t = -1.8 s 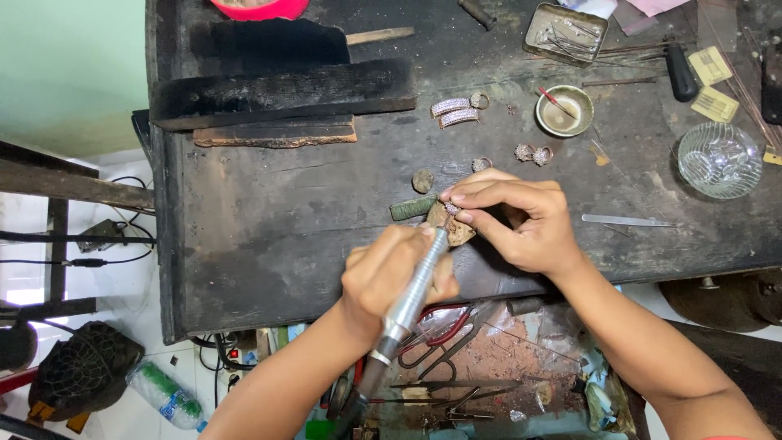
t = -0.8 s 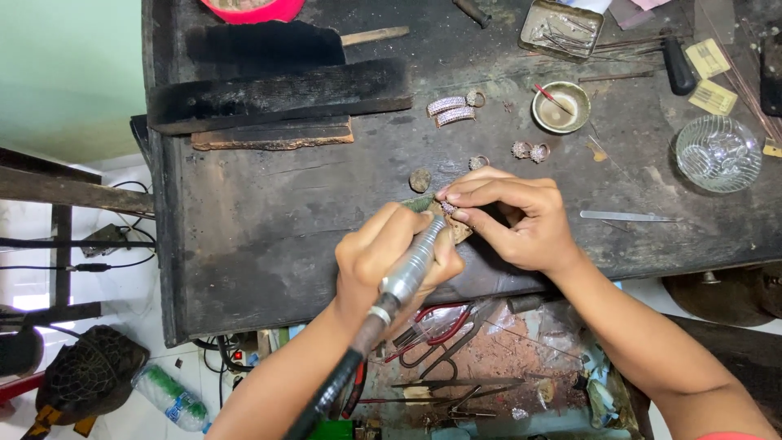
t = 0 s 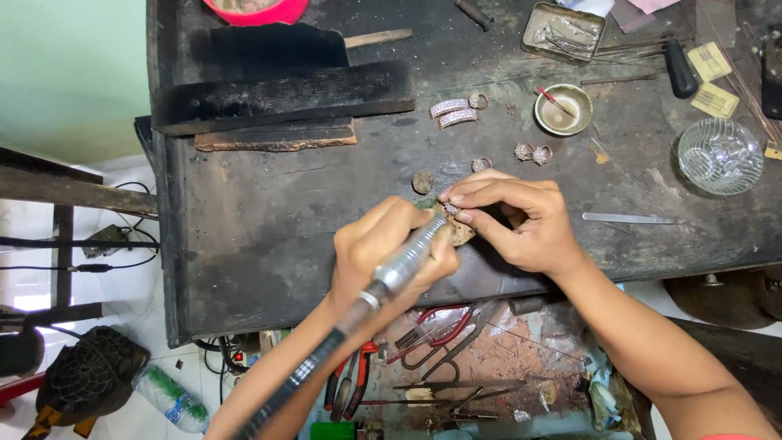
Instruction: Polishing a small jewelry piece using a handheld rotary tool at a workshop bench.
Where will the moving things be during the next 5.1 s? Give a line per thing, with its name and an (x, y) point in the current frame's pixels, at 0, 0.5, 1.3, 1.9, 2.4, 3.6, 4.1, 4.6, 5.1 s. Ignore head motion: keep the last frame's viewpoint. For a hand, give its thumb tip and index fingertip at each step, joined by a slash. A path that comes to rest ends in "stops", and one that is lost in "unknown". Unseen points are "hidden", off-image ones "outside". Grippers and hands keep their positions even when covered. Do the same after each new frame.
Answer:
silver rotary tool handpiece with black flexible shaft: (401, 265) (382, 291) (390, 290) (391, 283) (388, 270) (390, 268) (392, 256) (420, 252) (377, 250)
ring with a flower-shaped gem cluster: (451, 209) (490, 228) (529, 271) (508, 241) (454, 200) stops
left hand: (444, 228)/(429, 228) (425, 266)/(422, 252) (431, 269)/(428, 248) (427, 262)/(424, 247) (426, 241)/(419, 231) (433, 238)/(423, 234) (443, 219)/(430, 225) (453, 210)/(442, 222) (421, 215)/(413, 219)
right hand: (453, 212)/(453, 207) (495, 234)/(494, 216) (524, 311)/(520, 261) (500, 258)/(510, 231) (459, 206)/(460, 191) (456, 211)/(464, 200) (459, 207)/(466, 199) stops

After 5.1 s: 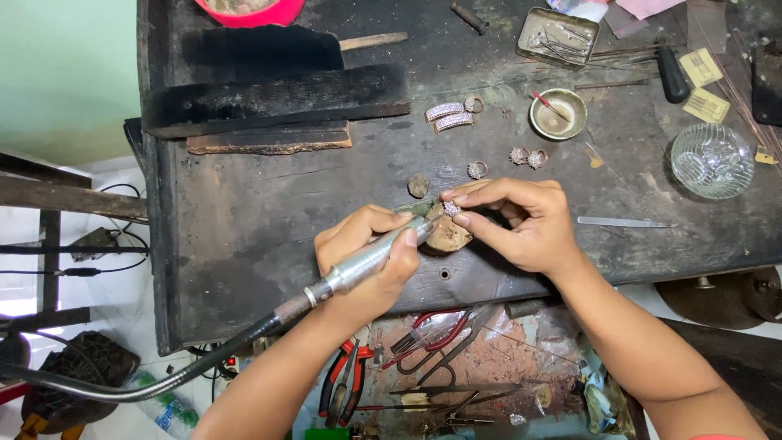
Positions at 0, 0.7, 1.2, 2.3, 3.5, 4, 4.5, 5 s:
silver rotary tool handpiece with black flexible shaft: (368, 260) (367, 262) (384, 271) (383, 255) (405, 295) (407, 290) (400, 262) (426, 286)
left hand: (413, 224)/(405, 228) (411, 228)/(405, 227) (426, 229)/(414, 237) (437, 228)/(415, 228) (445, 260)/(431, 247) (445, 261)/(429, 243) (445, 222)/(430, 232) (457, 237)/(444, 246)

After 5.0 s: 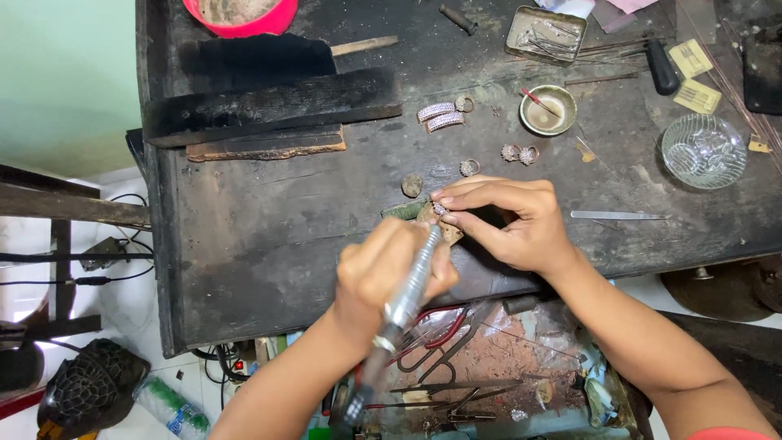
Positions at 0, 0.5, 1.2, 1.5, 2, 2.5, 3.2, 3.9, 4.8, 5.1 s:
silver rotary tool handpiece with black flexible shaft: (412, 287) (417, 286) (374, 285) (375, 285) (372, 274) (369, 270) (381, 279) (417, 284) (385, 286) (380, 277)
left hand: (441, 238)/(429, 247) (439, 237)/(433, 250) (414, 252)/(404, 243) (418, 252)/(406, 240) (413, 242)/(401, 233) (412, 238)/(400, 233) (429, 244)/(414, 234) (453, 241)/(437, 240) (429, 259)/(415, 241) (423, 244)/(410, 236)
right hand: (443, 214)/(445, 211) (444, 214)/(445, 210) (438, 215)/(438, 203) (435, 214)/(444, 185) (443, 212)/(447, 203) (442, 214)/(447, 199) (440, 214)/(447, 209) (440, 213)/(449, 214) (446, 215)/(449, 203) (451, 214)/(450, 201)

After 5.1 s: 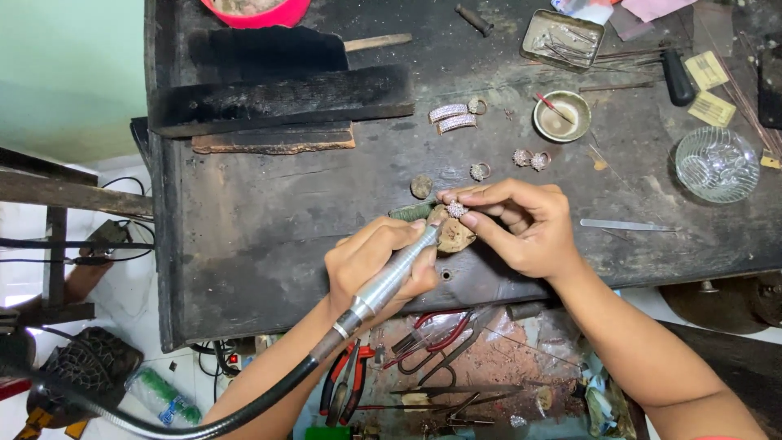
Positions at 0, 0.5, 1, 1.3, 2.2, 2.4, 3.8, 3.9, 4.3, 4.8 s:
silver rotary tool handpiece with black flexible shaft: (390, 277) (390, 275) (388, 272) (396, 269) (388, 279) (396, 286) (407, 265) (416, 283) (407, 264) (383, 273)
left hand: (435, 246)/(421, 237) (429, 242)/(417, 237) (431, 240)/(419, 235) (445, 238)/(425, 234) (436, 247)/(428, 241) (442, 255)/(429, 245) (448, 231)/(434, 237) (443, 235)/(435, 246) (447, 230)/(436, 235) (427, 237)/(418, 232)

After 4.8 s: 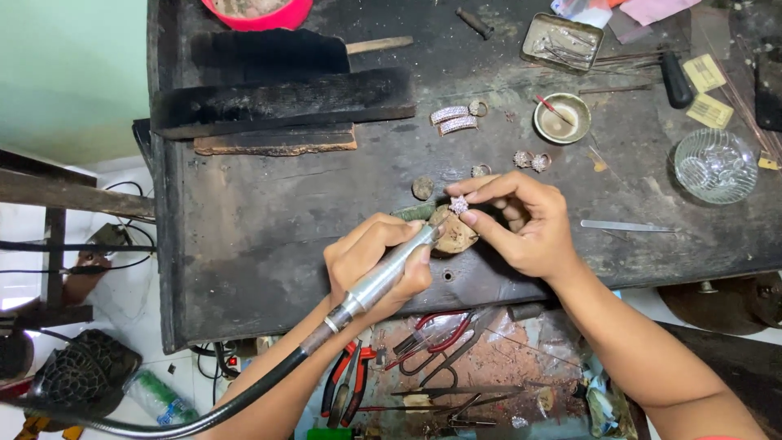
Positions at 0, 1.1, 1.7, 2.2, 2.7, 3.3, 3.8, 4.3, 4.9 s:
silver rotary tool handpiece with black flexible shaft: (384, 274) (383, 264) (383, 262) (381, 265) (394, 268) (383, 253) (426, 288) (399, 285) (379, 279)
ring with a flower-shaped gem cluster: (458, 204) (457, 206) (455, 207) (454, 207) (456, 207) (456, 208) (456, 208) (457, 210) (495, 238)
left hand: (428, 238)/(418, 233) (427, 232)/(418, 230) (428, 230)/(417, 227) (426, 229)/(415, 227) (442, 227)/(428, 229) (432, 218)/(419, 224) (458, 237)/(445, 236) (445, 251)/(431, 240) (418, 250)/(411, 241)
right hand: (464, 213)/(471, 203) (456, 216)/(461, 198) (452, 214)/(458, 207) (453, 212)/(458, 210) (453, 210)/(462, 217) (454, 212)/(463, 219) (454, 215)/(464, 220) (458, 217)/(462, 214) (495, 254)/(494, 226)

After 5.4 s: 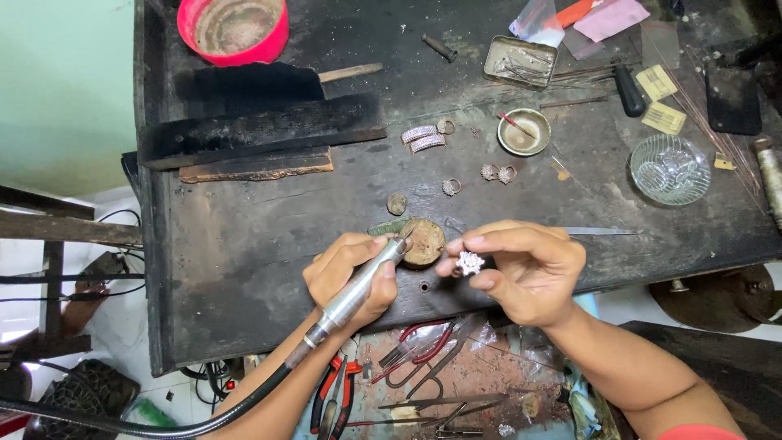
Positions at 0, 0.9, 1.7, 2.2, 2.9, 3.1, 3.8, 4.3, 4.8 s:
ring with a flower-shaped gem cluster: (469, 263) (476, 284) (465, 274) (446, 237) (423, 215) (422, 218) stops
right hand: (471, 284)/(465, 250) (482, 309)/(470, 266) (457, 300)/(467, 261) (434, 249)/(445, 230) (426, 222)/(423, 203) (428, 221)/(422, 205) (426, 222)/(421, 209) (424, 223)/(420, 211) (423, 225)/(420, 216)

